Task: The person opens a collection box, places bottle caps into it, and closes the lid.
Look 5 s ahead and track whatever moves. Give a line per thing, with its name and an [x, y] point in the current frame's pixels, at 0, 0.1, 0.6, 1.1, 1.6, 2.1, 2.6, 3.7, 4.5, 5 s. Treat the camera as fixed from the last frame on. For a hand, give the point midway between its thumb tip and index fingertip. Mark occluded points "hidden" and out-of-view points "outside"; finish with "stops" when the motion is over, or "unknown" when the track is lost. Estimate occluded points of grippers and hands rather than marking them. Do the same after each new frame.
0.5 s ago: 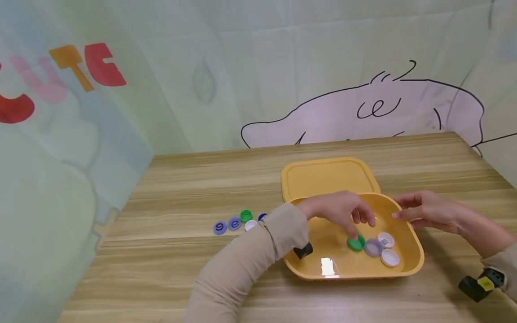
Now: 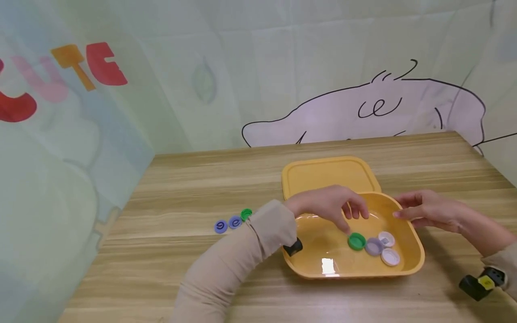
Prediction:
left hand: [346, 225] [344, 224] [325, 219] [304, 214] [280, 215] [255, 218] [240, 221] [216, 224] stops

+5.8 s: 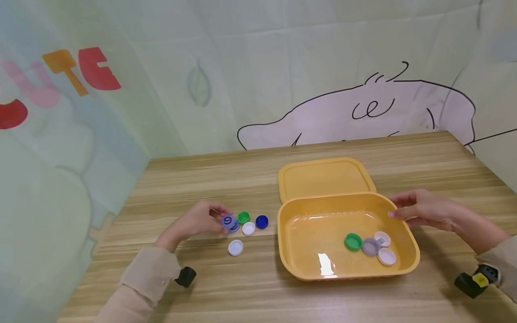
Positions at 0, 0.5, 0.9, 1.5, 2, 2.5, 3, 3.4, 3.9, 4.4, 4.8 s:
light purple bottle cap with dark logo: [228, 222] [239, 216] [248, 213] [259, 209] [270, 207] [282, 205] [296, 205] [307, 205] [317, 207] [328, 208] [339, 211]
left hand: [221, 222] [231, 218] [240, 215] [251, 212] [261, 209] [271, 208] [286, 208] [297, 208] [307, 209] [317, 211] [327, 214]

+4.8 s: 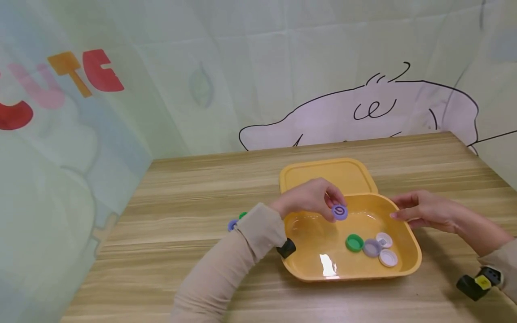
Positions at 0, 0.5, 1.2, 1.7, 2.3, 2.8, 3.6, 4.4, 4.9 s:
light purple bottle cap with dark logo: [340, 212] [352, 219] [365, 228] [366, 230] stops
left hand: [329, 214] [340, 220] [353, 229] [354, 230] [353, 231] [352, 224] [325, 207] [272, 213] [245, 228]

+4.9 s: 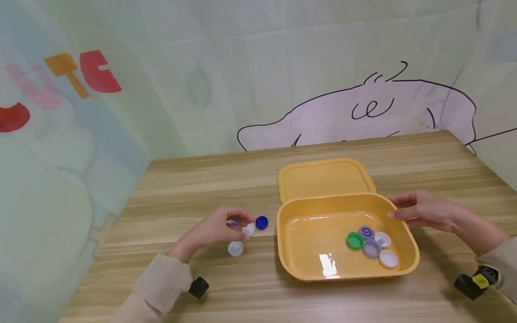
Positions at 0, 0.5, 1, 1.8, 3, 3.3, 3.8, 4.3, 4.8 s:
white bottle cap: [235, 248] [235, 248] [235, 248] [235, 249] [241, 234] [246, 225] [264, 213] [292, 211] [305, 208]
left hand: [242, 228] [229, 238] [227, 247] [228, 250] [234, 235] [238, 226] [257, 215] [284, 213] [298, 211]

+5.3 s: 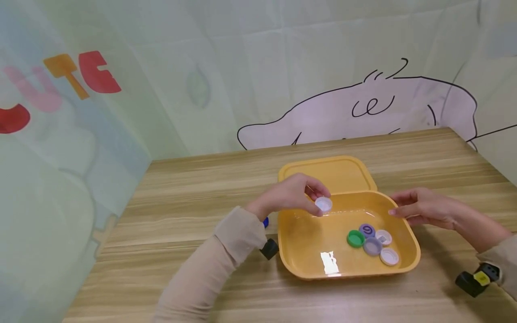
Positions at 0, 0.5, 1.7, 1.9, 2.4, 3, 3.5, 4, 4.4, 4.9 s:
white bottle cap: [323, 204] [337, 206] [355, 222] stops
left hand: [315, 207] [328, 208] [345, 222] [345, 221] [344, 219] [348, 219] [343, 213] [333, 210] [320, 208] [300, 206]

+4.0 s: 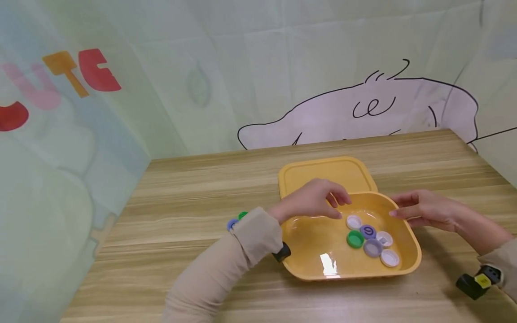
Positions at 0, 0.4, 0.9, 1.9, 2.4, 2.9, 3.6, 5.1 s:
dark blue bottle cap: [262, 221] [262, 221] [262, 221] [262, 221] [262, 221] [263, 221] [267, 216] [281, 200]
left hand: [334, 210] [320, 209] [301, 206] [261, 211] [256, 216] [257, 221] [262, 218] [277, 203]

